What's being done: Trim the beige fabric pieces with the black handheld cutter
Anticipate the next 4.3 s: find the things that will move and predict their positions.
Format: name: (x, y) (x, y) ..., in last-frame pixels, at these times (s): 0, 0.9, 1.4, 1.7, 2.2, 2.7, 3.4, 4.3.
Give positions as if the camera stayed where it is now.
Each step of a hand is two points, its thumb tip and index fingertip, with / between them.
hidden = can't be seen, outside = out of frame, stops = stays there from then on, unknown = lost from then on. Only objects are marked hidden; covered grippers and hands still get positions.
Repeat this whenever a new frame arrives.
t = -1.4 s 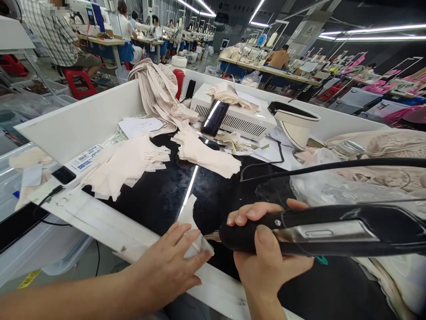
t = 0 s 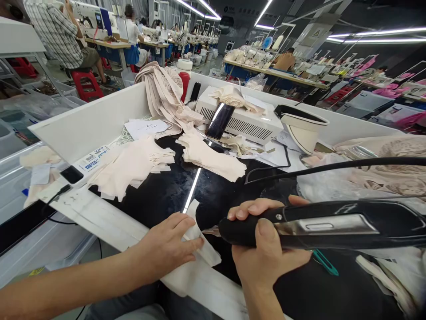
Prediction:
black handheld cutter: (326, 225) (307, 222) (315, 221) (301, 210) (290, 201) (295, 206) (270, 202) (266, 195)
beige fabric piece: (198, 248) (191, 252) (193, 252) (194, 249) (194, 250) (196, 254) stops
left hand: (195, 255)/(201, 240) (174, 218)/(196, 226) (172, 219)/(192, 229) (173, 219)/(194, 230) (178, 218)/(196, 225) (189, 237)/(197, 211) stops
right hand: (253, 209)/(288, 198) (243, 209)/(279, 197) (247, 205)/(284, 194) (241, 198)/(273, 188) (234, 189)/(266, 181) (237, 192)/(272, 185) (221, 195)/(253, 184) (224, 189)/(253, 180)

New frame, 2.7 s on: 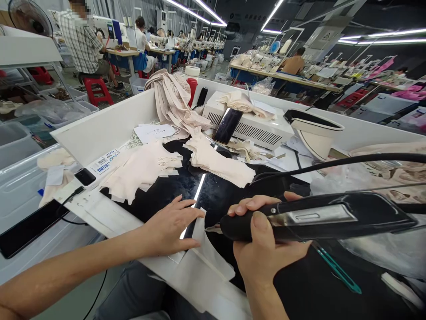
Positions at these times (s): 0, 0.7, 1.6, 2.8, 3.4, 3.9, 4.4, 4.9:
black handheld cutter: (313, 218) (277, 210) (274, 203) (319, 207) (353, 221) stops
beige fabric piece: (204, 262) (206, 266) (206, 265) (212, 270) outside hidden (249, 214) (237, 160)
left hand: (197, 244)/(205, 217) (193, 243)/(204, 216) (194, 244)/(205, 217) (196, 229)/(207, 216) (212, 223)/(210, 232) (187, 191)/(186, 186) (202, 169)/(196, 179) (204, 145)/(200, 146)
right hand: (251, 201)/(288, 195) (233, 203)/(267, 193) (236, 197)/(267, 189) (280, 208)/(315, 208) (259, 226)/(241, 220) (210, 197)/(199, 207) (199, 168)/(196, 176) (234, 156)/(235, 154)

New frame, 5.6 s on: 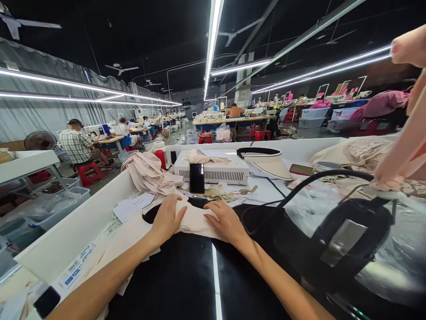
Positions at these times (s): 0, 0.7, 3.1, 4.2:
beige fabric piece: hidden hidden outside (167, 308)
left hand: (183, 208)/(182, 202) (168, 209)/(170, 207) outside outside
right hand: (207, 213)/(203, 208) (206, 223)/(205, 211) (202, 300)/(198, 302) outside/(318, 311)

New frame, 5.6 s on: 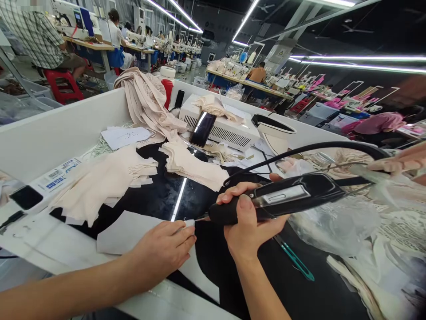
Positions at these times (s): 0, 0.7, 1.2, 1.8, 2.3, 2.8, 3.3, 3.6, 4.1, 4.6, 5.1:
black handheld cutter: (276, 198) (266, 197) (262, 197) (303, 213) (311, 241) (288, 231) (288, 231) (285, 229) (285, 229) (283, 227) (290, 239)
beige fabric piece: (150, 235) (148, 233) (149, 231) (138, 222) stops
left hand: (191, 248)/(194, 238) (191, 248)/(195, 237) (189, 248)/(193, 236) (175, 227)/(182, 217) (189, 264)/(195, 253) (185, 260)/(192, 248) (184, 257)/(192, 243) stops
right hand: (238, 189)/(270, 177) (230, 188)/(264, 176) (228, 190)/(261, 177) (252, 202)/(290, 189) (261, 227)/(302, 210) (243, 219)/(285, 205) (243, 220)/(285, 206) (242, 218)/(287, 206) (241, 219)/(280, 221) (242, 218)/(277, 214) (246, 225)/(285, 214)

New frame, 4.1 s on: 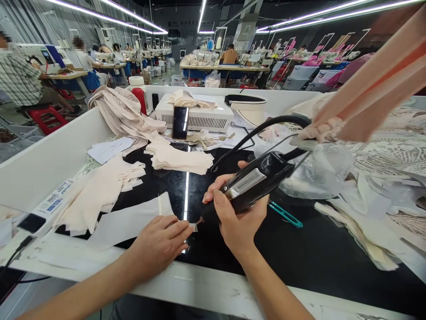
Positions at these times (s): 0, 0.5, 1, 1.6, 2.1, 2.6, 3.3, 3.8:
black handheld cutter: (248, 185) (247, 185) (253, 192) (262, 192) (262, 191) (261, 191) (260, 193) (245, 183)
left hand: (187, 241)/(193, 228) (186, 242)/(193, 229) (185, 239)/(192, 229) (177, 225)/(183, 226) (176, 222)/(184, 225) (174, 223)/(182, 228) (177, 228)/(184, 228) (181, 228)/(186, 230)
right hand: (210, 187)/(237, 178) (212, 187)/(236, 174) (215, 191)/(242, 172) (221, 191)/(246, 171) (220, 193)/(246, 169) (220, 193)/(244, 171) (220, 195)/(243, 174) (208, 183)/(233, 164)

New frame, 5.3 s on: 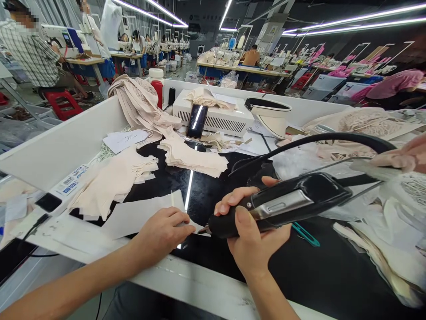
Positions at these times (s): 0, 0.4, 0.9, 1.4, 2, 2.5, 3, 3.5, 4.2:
black handheld cutter: (280, 204) (294, 208) (290, 206) (273, 174) (266, 187) (264, 185) (261, 183) (260, 184) (257, 189)
beige fabric piece: (148, 213) (148, 213) (149, 214) (180, 219) (176, 235) (175, 235) (173, 234) (174, 236) (173, 239)
left hand: (188, 229)/(195, 229) (188, 228)/(194, 230) (187, 226)/(193, 225) (183, 232)/(187, 238) (189, 228)/(202, 207) (187, 228)/(199, 207) (184, 227)/(195, 209) (185, 228)/(195, 212) (186, 229)/(197, 214)
right hand: (232, 198)/(262, 180) (240, 201)/(272, 181) (244, 199)/(274, 182) (230, 178)/(261, 169) (233, 185)/(253, 181) (229, 184)/(248, 181) (227, 184)/(245, 181) (227, 183)/(246, 179) (224, 188)/(246, 179)

